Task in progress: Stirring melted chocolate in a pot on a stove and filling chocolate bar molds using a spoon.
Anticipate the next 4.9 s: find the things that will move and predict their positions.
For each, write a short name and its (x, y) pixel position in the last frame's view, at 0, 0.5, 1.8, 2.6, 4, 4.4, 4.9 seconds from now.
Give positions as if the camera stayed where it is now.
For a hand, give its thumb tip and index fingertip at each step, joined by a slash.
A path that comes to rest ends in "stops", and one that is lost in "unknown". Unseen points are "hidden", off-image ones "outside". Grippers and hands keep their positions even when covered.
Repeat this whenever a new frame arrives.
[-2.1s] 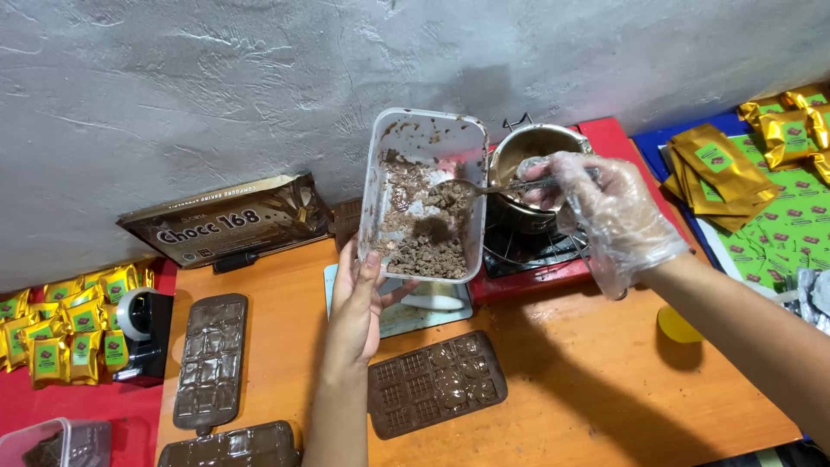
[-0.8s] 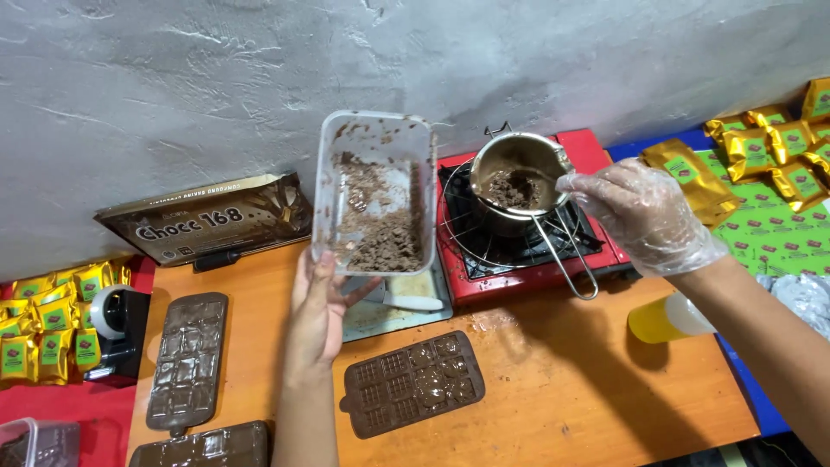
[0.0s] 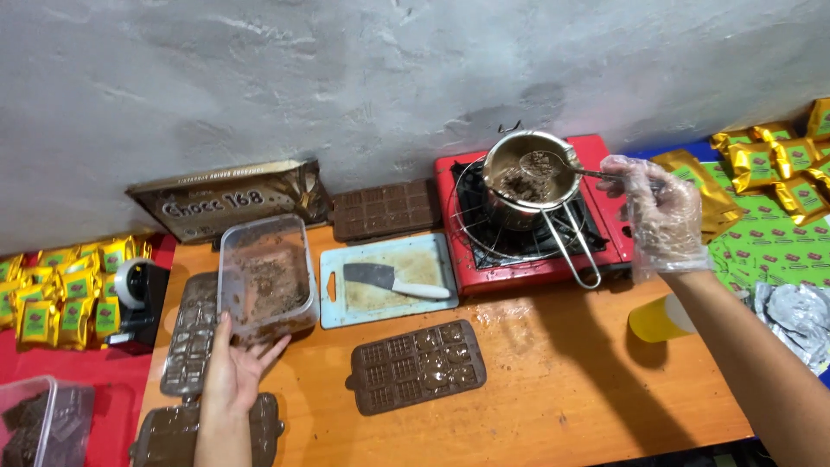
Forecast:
left hand: (222, 311)/(227, 310) (224, 312)/(220, 309) (301, 357)/(304, 347) (303, 358)/(311, 352) stops
right hand: (629, 164)/(608, 164) (609, 155)/(589, 160) (593, 174)/(580, 167) (634, 157)/(633, 158) (611, 159)/(589, 158) (610, 152)/(593, 154) (597, 165)/(583, 162)

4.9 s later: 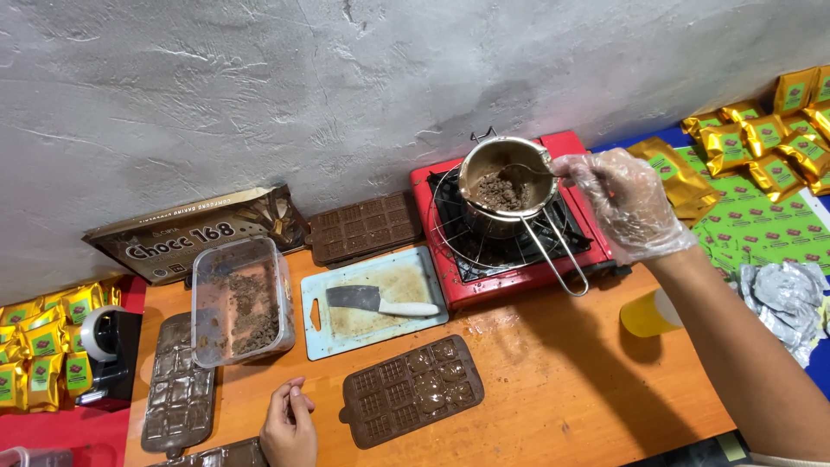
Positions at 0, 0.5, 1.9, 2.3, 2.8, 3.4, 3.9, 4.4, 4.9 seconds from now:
metal spoon: (546, 174) (550, 169) (562, 168) (552, 172) (554, 163) (560, 164) (575, 154) (453, 292) (442, 307)
right hand: (573, 169)/(559, 167) (579, 165)/(562, 161) (623, 149)/(608, 158) (592, 152)/(567, 163) (586, 159)/(570, 159) (598, 158)/(580, 161) (639, 142)/(619, 152) (482, 310)/(471, 297) (475, 332)/(450, 323)

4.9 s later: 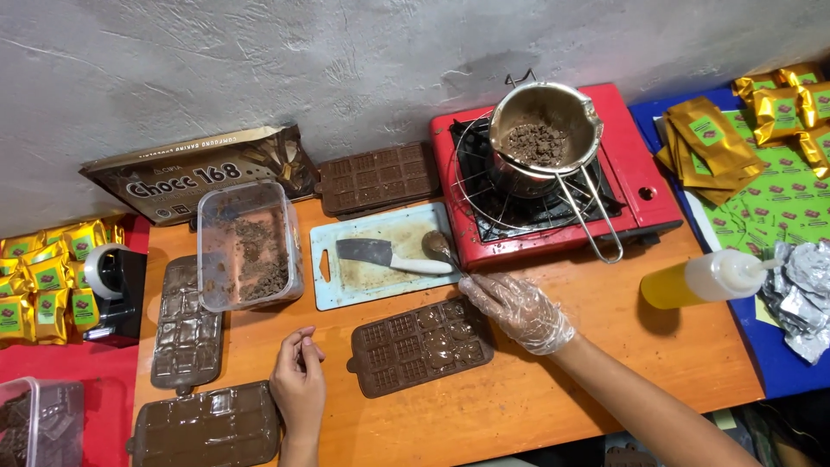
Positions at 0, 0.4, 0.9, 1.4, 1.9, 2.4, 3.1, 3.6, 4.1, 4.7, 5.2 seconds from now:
squeeze bottle of yellow oil: (700, 280) (700, 280) (700, 280) (700, 280) (700, 280) (700, 280) (701, 279) (710, 281) (717, 250) (657, 127) (621, 114)
left hand: (307, 341)/(314, 332) (308, 342)/(314, 333) (307, 342)/(313, 333) (355, 358)/(349, 340) (346, 355)/(347, 336) (337, 351)/(340, 337) (332, 351)/(332, 335) (331, 351)/(330, 333) stops
right hand: (489, 294)/(464, 283) (485, 296)/(466, 279) (483, 293)/(469, 280) (490, 323)/(486, 309) (483, 339)/(480, 319) (784, 282)/(783, 268) (762, 274)/(775, 253) (734, 271)/(757, 263) (667, 250)/(731, 203) (645, 171)/(642, 107) (624, 153)/(636, 99)

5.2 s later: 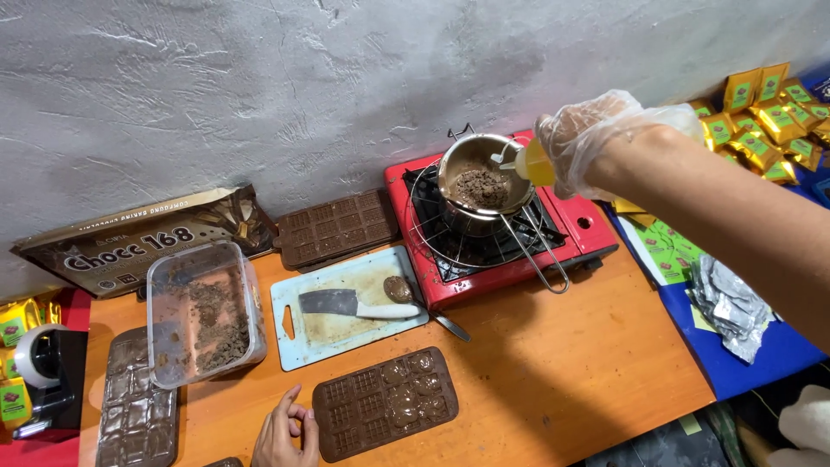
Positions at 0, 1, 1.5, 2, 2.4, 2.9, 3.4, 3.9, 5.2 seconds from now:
squeeze bottle of yellow oil: (550, 160) (536, 147) (579, 147) (626, 263) (611, 285) (605, 288) stops
right hand: (558, 191)/(561, 145) (544, 183)/(538, 125) (546, 167)/(578, 92) (606, 257)/(670, 200) (590, 279)/(644, 247) (591, 283)/(679, 262) (593, 281)/(644, 267) (601, 311)/(618, 301) (448, 323)/(450, 318)

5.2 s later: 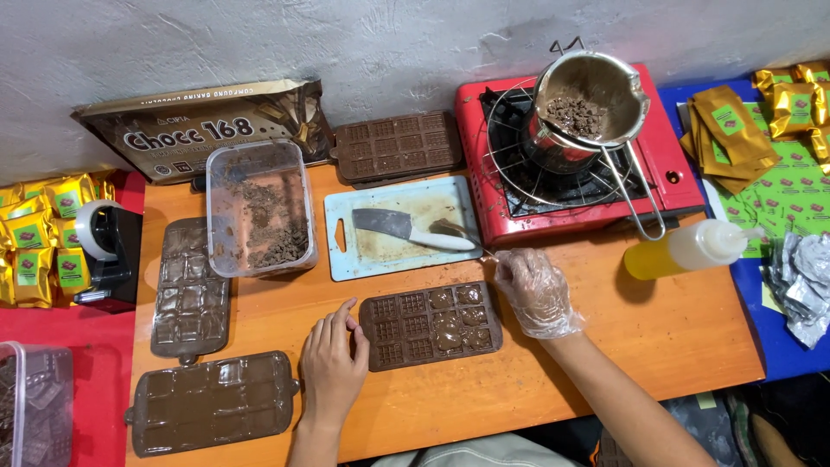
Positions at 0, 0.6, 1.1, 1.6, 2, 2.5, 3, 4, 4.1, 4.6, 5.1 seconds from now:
metal spoon: (477, 246) (634, 161) (699, 85) (646, 92) (628, 83) (643, 96) (641, 84) (645, 92) (639, 99) (636, 82) (623, 85)
left hand: (356, 331)/(355, 304) (354, 329)/(349, 300) (348, 317)/(339, 298) (338, 321)/(329, 301) (342, 322)/(332, 300) stops
right hand: (499, 262)/(503, 257) (684, 176)/(696, 193) (754, 61)/(723, 73) (665, 94)/(625, 98) (651, 68)/(618, 79) (667, 68)/(628, 94) (660, 69)/(626, 79) (653, 68)/(641, 80) (643, 84)/(620, 96) (640, 54)/(618, 73) (633, 60)/(605, 94)

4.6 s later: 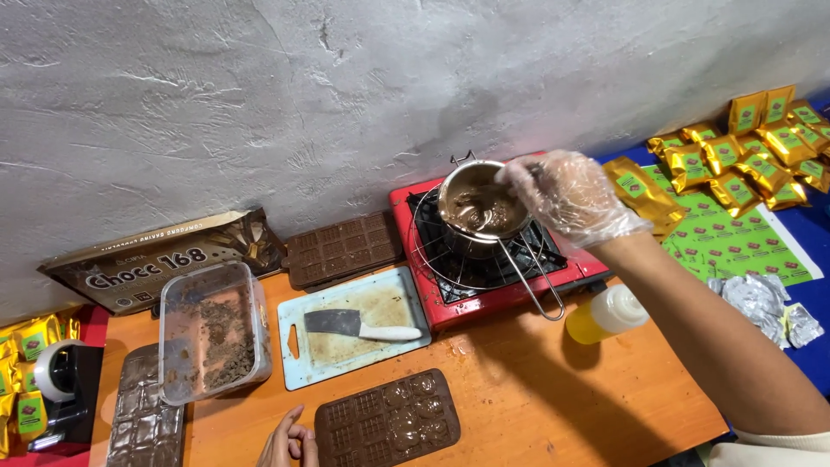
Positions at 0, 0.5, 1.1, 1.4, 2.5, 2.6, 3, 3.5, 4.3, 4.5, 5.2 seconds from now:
metal spoon: (510, 189) (502, 192) (509, 197) (518, 190) (509, 193) (501, 189) (508, 185) (512, 194) (515, 182) (514, 194) (528, 207)
right hand: (508, 168)/(500, 181) (505, 172)/(496, 196) (511, 160)/(501, 197) (518, 154)/(517, 181) (509, 161)/(495, 194) (502, 166)/(488, 184) (511, 162)/(496, 177) (513, 161)/(495, 195) (520, 180)/(509, 177) (526, 197)/(513, 189) (542, 189)/(524, 203)

